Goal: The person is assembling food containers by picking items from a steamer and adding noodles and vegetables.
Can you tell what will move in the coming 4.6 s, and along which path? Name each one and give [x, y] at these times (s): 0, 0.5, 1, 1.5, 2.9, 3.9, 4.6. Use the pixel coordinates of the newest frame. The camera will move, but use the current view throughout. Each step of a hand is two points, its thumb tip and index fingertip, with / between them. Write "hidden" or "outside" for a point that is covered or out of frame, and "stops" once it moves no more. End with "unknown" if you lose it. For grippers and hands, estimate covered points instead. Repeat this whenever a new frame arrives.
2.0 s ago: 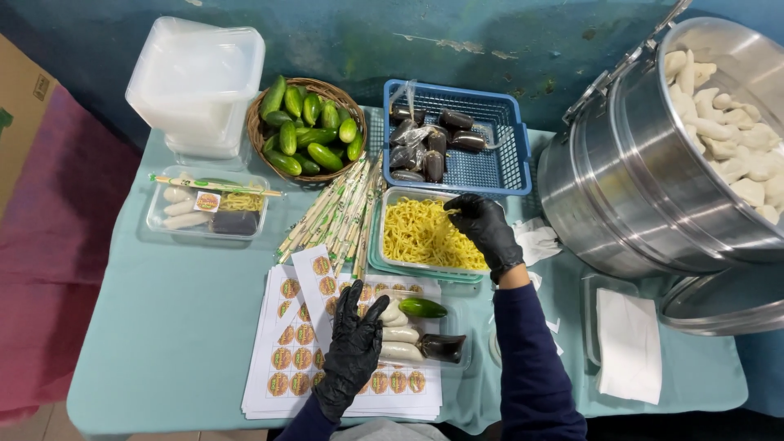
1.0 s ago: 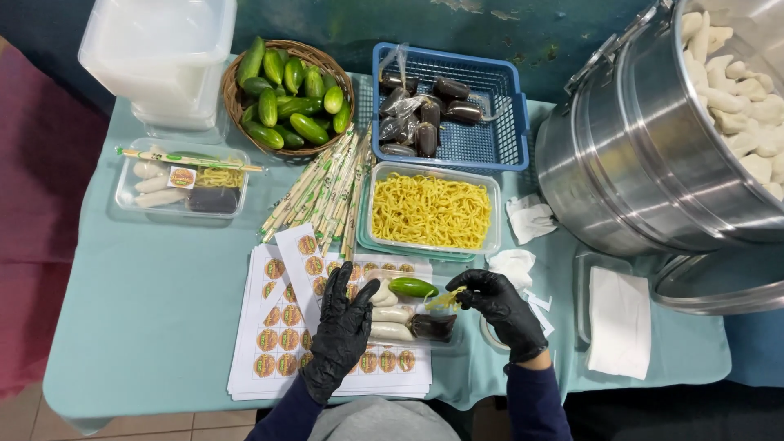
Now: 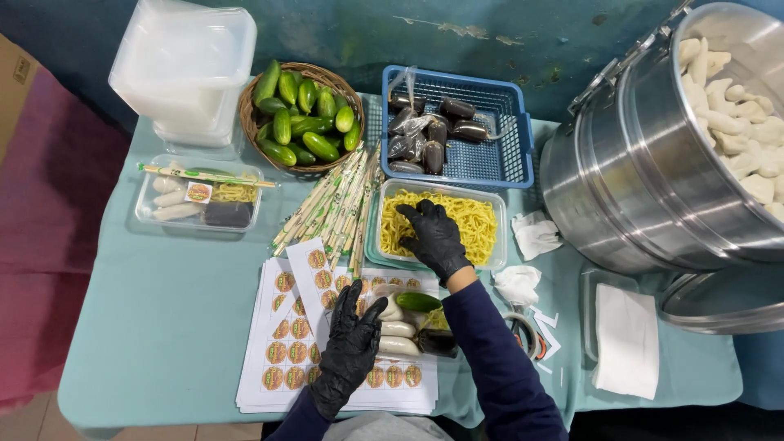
pinch of yellow noodles: hidden [448, 211] [494, 224] [462, 307] [429, 321] hidden hidden
left hand: [376, 325]/[383, 301] [372, 324]/[380, 300] [372, 324]/[379, 301] [381, 322]/[389, 298] [414, 296]/[404, 267] [410, 297]/[392, 265] [401, 297]/[382, 267]
right hand: [406, 240]/[400, 208] [445, 209]/[441, 203] [516, 217]/[509, 208] [477, 301]/[471, 301] [458, 334]/[440, 316] [436, 334]/[436, 311] [461, 329]/[435, 301]

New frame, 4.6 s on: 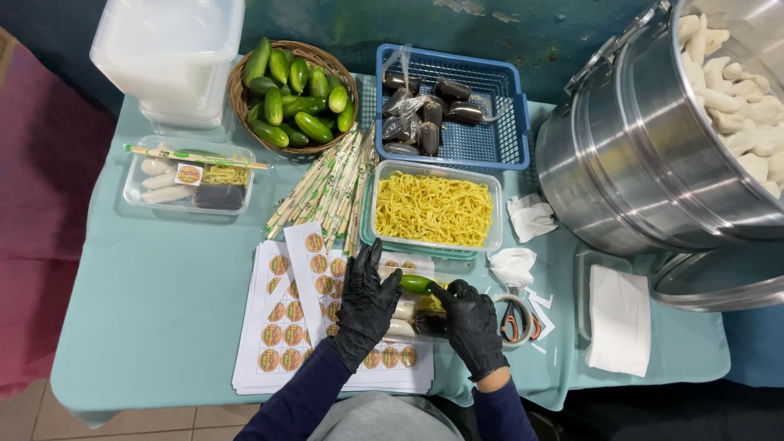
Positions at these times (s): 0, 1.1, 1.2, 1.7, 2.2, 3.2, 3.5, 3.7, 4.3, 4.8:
long green cucumber: [414, 284] [401, 283] [400, 284] [412, 281] [355, 214] [293, 85] stops
short green cucumber: [314, 127] [314, 127] [314, 127] [314, 127] [314, 127] [314, 127] [314, 127] [314, 127] [328, 123] [417, 287]
left hand: [398, 279]/[378, 248] [386, 293]/[375, 265] [382, 293]/[376, 268] [379, 296]/[381, 273] [366, 229]/[362, 198] [263, 86]/[255, 69] [298, 112]/[275, 77] [322, 89]/[294, 65] [320, 139]/[312, 102] [401, 280]/[412, 271]
right hand: [458, 310]/[432, 282] [412, 298]/[407, 273] [413, 295]/[409, 272] [416, 290]/[424, 273] [422, 298]/[424, 275] [444, 295]/[447, 272] [444, 296]/[446, 273] [443, 296]/[445, 274] [444, 295]/[446, 274] [428, 291]/[423, 272]

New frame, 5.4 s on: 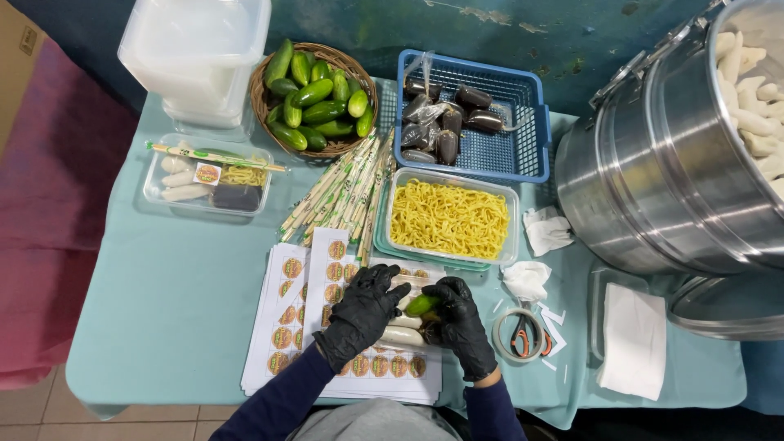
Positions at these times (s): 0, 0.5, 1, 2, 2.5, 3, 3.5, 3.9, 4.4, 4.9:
short green cucumber: [421, 304] [418, 301] [411, 289] stops
pinch of yellow noodles: hidden hidden hidden hidden hidden hidden hidden [471, 220] [497, 213] [534, 255]
left hand: [394, 305]/[409, 285] [410, 295]/[402, 268] [404, 305]/[411, 272] [416, 296]/[416, 270] [422, 287]/[409, 254] [395, 312]/[401, 285] [375, 318]/[380, 294] [368, 317]/[378, 295] stops
right hand: [427, 320]/[425, 289] [428, 313]/[422, 283] [424, 298]/[420, 276] [457, 298]/[446, 285] [452, 309]/[444, 293] [479, 268]/[474, 260] [453, 240]/[459, 208] [476, 220]/[466, 210] [515, 207]/[502, 190] [572, 260]/[552, 235]

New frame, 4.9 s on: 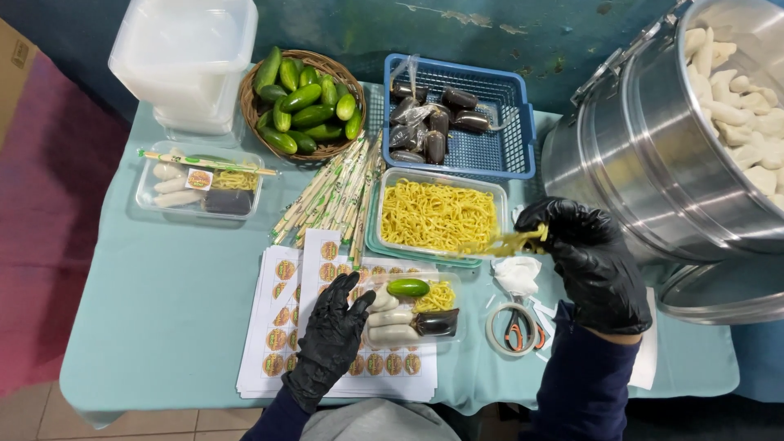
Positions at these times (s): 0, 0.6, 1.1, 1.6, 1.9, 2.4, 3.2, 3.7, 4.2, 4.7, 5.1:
pinch of yellow noodles: [512, 241] [437, 297] [430, 298] [420, 304] [426, 302] hidden hidden hidden hidden hidden hidden
left hand: [355, 311]/[372, 292] [371, 316]/[380, 296] [387, 317]/[398, 299] [387, 315]/[393, 294] [383, 311]/[389, 289] [413, 319]/[419, 293] [419, 301]/[408, 261] [428, 305]/[412, 264] [418, 310]/[418, 278] [407, 321]/[413, 290] [374, 307]/[370, 273]
right hand: [547, 243]/[529, 222] [460, 296]/[443, 290] [448, 309]/[437, 282] [443, 304]/[427, 293] [453, 305]/[433, 287] [450, 315]/[429, 297] [466, 315]/[449, 301] [448, 313]/[432, 298] [463, 312]/[438, 293] [474, 263]/[464, 254] [395, 235]/[393, 218]

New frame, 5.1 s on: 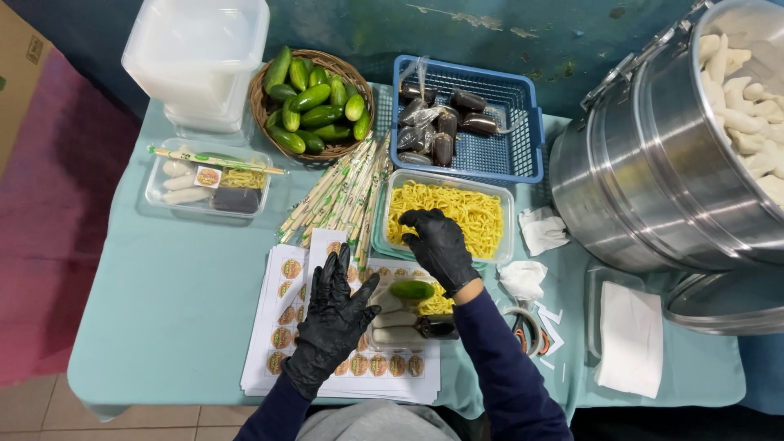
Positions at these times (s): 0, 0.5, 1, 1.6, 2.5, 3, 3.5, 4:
pinch of yellow noodles: hidden [400, 218] [458, 202] [470, 294] [431, 299] hidden hidden hidden
left hand: [380, 308]/[376, 273] [375, 311]/[377, 281] [378, 313]/[381, 283] [373, 316]/[378, 288] [382, 322]/[386, 292] [376, 318]/[378, 289] [372, 319]/[374, 288] [369, 319]/[369, 288]
right hand: [401, 236]/[400, 219] [401, 220]/[398, 213] [466, 202]/[460, 190] [475, 292]/[470, 284] [443, 307]/[434, 302] [442, 311]/[424, 300] [417, 241]/[406, 234] [397, 219]/[397, 213]

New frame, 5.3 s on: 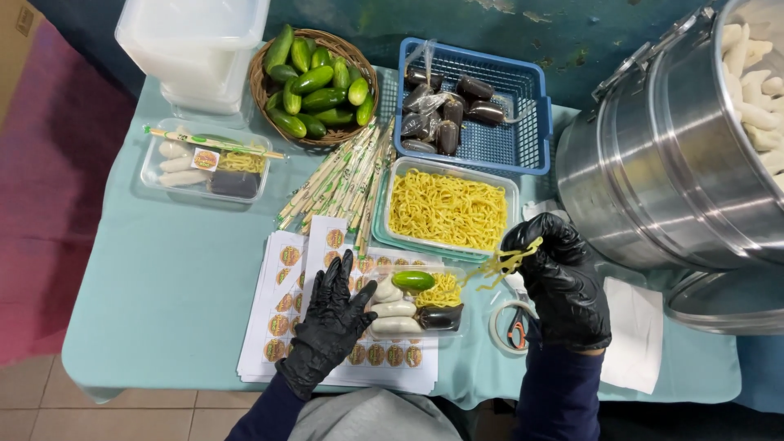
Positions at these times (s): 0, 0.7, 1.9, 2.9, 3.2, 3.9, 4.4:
pinch of yellow noodles: [500, 263] [455, 284] [440, 288] [436, 288] [437, 283] stops
left hand: [373, 311]/[375, 282] [376, 313]/[381, 283] [446, 301]/[438, 260] [428, 294]/[404, 249] [400, 295]/[389, 257] [359, 289]/[358, 250] [364, 294]/[353, 246]
right hand: [526, 247]/[522, 246] [468, 281]/[459, 277] [454, 293]/[436, 273] [445, 308]/[452, 286] [421, 311]/[426, 290] [420, 309]/[418, 286] [421, 317]/[428, 293]

